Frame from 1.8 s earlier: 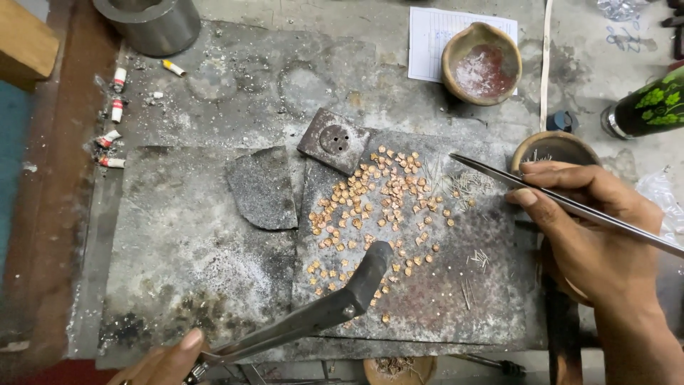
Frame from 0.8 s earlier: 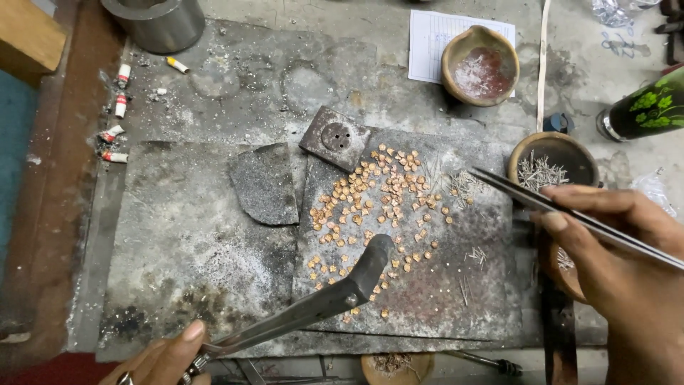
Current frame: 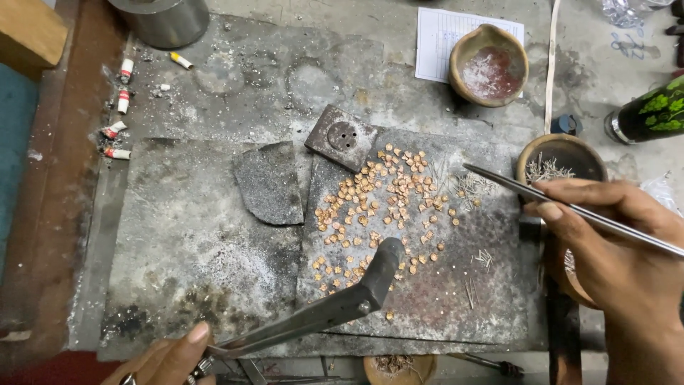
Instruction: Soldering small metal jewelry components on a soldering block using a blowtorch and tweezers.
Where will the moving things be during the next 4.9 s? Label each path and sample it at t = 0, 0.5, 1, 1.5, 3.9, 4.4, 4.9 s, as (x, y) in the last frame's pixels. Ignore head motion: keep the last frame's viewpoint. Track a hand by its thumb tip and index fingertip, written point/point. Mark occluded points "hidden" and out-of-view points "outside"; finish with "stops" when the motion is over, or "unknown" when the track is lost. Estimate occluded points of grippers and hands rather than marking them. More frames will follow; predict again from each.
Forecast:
metal blowtorch: (315, 314) (313, 310) (317, 314) (315, 311) (301, 311) stops
steel tweezers: (574, 210) (585, 317) (572, 197) (576, 191) (597, 283) (596, 259) (594, 257)
left hand: outside/(200, 320) (231, 383)/(200, 324) outside/(199, 327) (231, 384)/(206, 325) outside/(204, 325) unknown
right hand: (546, 205)/(556, 197) (546, 327)/(541, 302) (528, 191)/(544, 173) (533, 187)/(537, 172) (575, 277)/(587, 272) (562, 248)/(575, 241) (560, 246)/(571, 238)

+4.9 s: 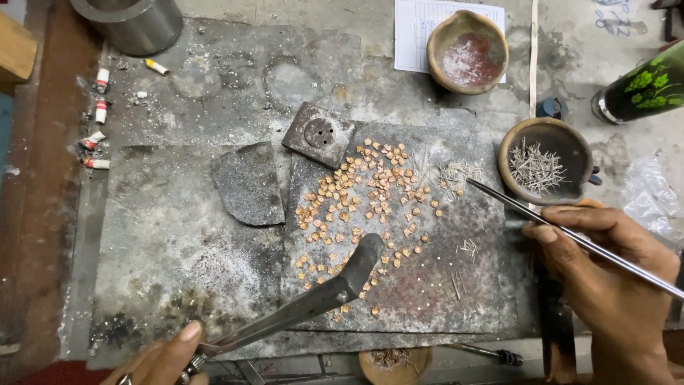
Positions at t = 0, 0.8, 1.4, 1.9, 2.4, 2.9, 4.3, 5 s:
metal blowtorch: (299, 307) (315, 323) (341, 324) (389, 326) (402, 318) (403, 310) (331, 307) (293, 362)
steel tweezers: (577, 237) (582, 341) (579, 363) (565, 344) (552, 331) (550, 329) (498, 332) (474, 356)
left hand: outside/(195, 326) (216, 377)/(203, 330) (220, 353)/(236, 329) (287, 358)/(286, 328) (307, 347)/(310, 318) (312, 342)/(314, 313) (199, 354)/(217, 321) outside/(174, 378)
right hand: (543, 228)/(555, 220) (571, 344)/(579, 333) (573, 359)/(557, 357) (547, 334)/(563, 332) (534, 320)/(551, 320) (531, 321)/(551, 323) (496, 344)/(513, 343) (477, 369)/(493, 371)

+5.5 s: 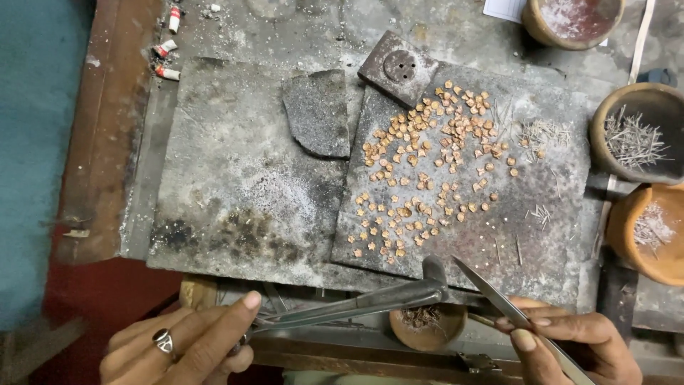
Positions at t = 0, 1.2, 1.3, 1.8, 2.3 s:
metal blowtorch: (358, 305) (374, 315) stops
left hand: (238, 313)/(250, 294) (259, 325)/(263, 304) stops

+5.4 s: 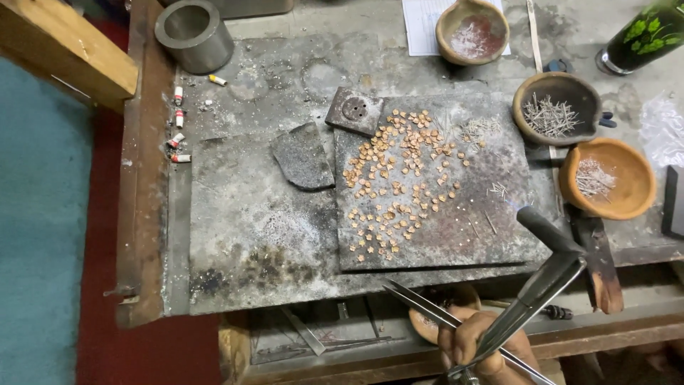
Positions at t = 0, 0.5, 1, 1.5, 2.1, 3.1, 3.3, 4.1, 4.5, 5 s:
metal blowtorch: (531, 299) (510, 296) (444, 308) (382, 274) (394, 242) (408, 265) (412, 262) (427, 260) stops
steel tweezers: (468, 334) (469, 335) (410, 337) (536, 322) (559, 282) (585, 265) (583, 261) (573, 255) stops
thin metal pin: (474, 229) (474, 229) (474, 229) (474, 229) (474, 229) (486, 225) (488, 218) (483, 211) stops
right hand: (493, 361)/(462, 365) (480, 358)/(450, 363) (405, 373)/(390, 368) (530, 340)/(516, 299) (546, 287)/(545, 270) (563, 266)/(572, 258) (564, 259)/(574, 250) (557, 250)/(565, 245) (559, 252)/(566, 244) (555, 248)/(562, 243)

